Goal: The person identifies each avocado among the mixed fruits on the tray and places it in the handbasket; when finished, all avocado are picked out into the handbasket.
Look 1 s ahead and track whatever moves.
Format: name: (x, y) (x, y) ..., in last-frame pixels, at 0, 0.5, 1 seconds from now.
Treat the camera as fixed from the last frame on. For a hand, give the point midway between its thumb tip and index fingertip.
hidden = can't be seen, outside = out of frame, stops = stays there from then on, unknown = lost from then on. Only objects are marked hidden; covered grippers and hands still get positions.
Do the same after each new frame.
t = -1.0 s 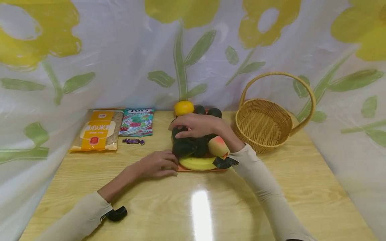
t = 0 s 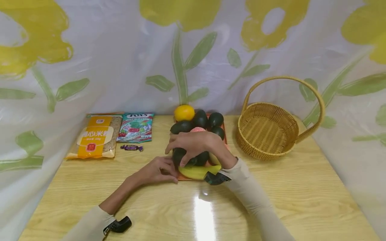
dark green avocado: (183, 157) (182, 153) (220, 105)
right hand: (170, 160) (175, 156) (212, 106)

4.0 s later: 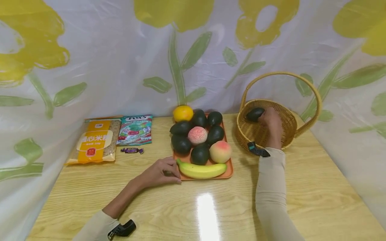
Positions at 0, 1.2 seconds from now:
right hand: (256, 121) (240, 110)

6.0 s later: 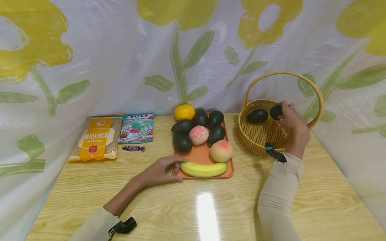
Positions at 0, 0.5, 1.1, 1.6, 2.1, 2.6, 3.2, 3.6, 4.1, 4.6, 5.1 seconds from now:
dark green avocado: (277, 112) (275, 120) stops
dark green avocado: (217, 134) (217, 134) (217, 134) (217, 134) (217, 134) (217, 134) (217, 134) (215, 135) (216, 133) (218, 132) (229, 121)
right hand: (272, 111) (268, 121) (270, 119) (267, 112) (254, 106) (236, 110) (214, 129) (210, 136) (208, 136) (210, 134) (219, 124)

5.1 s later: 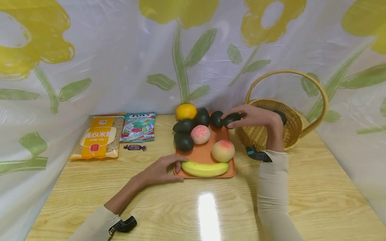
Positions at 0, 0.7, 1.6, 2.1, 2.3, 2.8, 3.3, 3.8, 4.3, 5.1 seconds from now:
dark green avocado: (231, 120) (262, 117) (251, 126) (253, 126) (253, 127) (251, 123) (249, 128) stops
right hand: (221, 123) (249, 121) (242, 123) (247, 126) (245, 126) (243, 122) (245, 118) (233, 112) (213, 115) (208, 121)

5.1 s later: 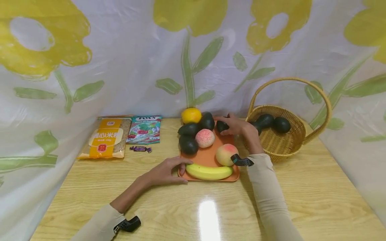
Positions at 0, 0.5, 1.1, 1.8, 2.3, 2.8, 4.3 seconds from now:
dark green avocado: (222, 125) (224, 125) (228, 117) (266, 114) (271, 128) (269, 131) (268, 132)
right hand: (212, 125) (215, 128) (218, 121) (253, 115) (261, 130) (263, 128) (230, 119)

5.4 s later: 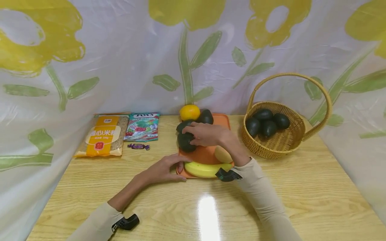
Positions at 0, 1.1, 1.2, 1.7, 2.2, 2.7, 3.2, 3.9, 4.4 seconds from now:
dark green avocado: (186, 142) (185, 148) (185, 147) (194, 135) (223, 117) (264, 110) (287, 133) (283, 134) (284, 134)
right hand: (182, 138) (177, 151) (176, 150) (185, 139) (213, 119) (251, 112) (276, 125) (280, 129) (269, 119)

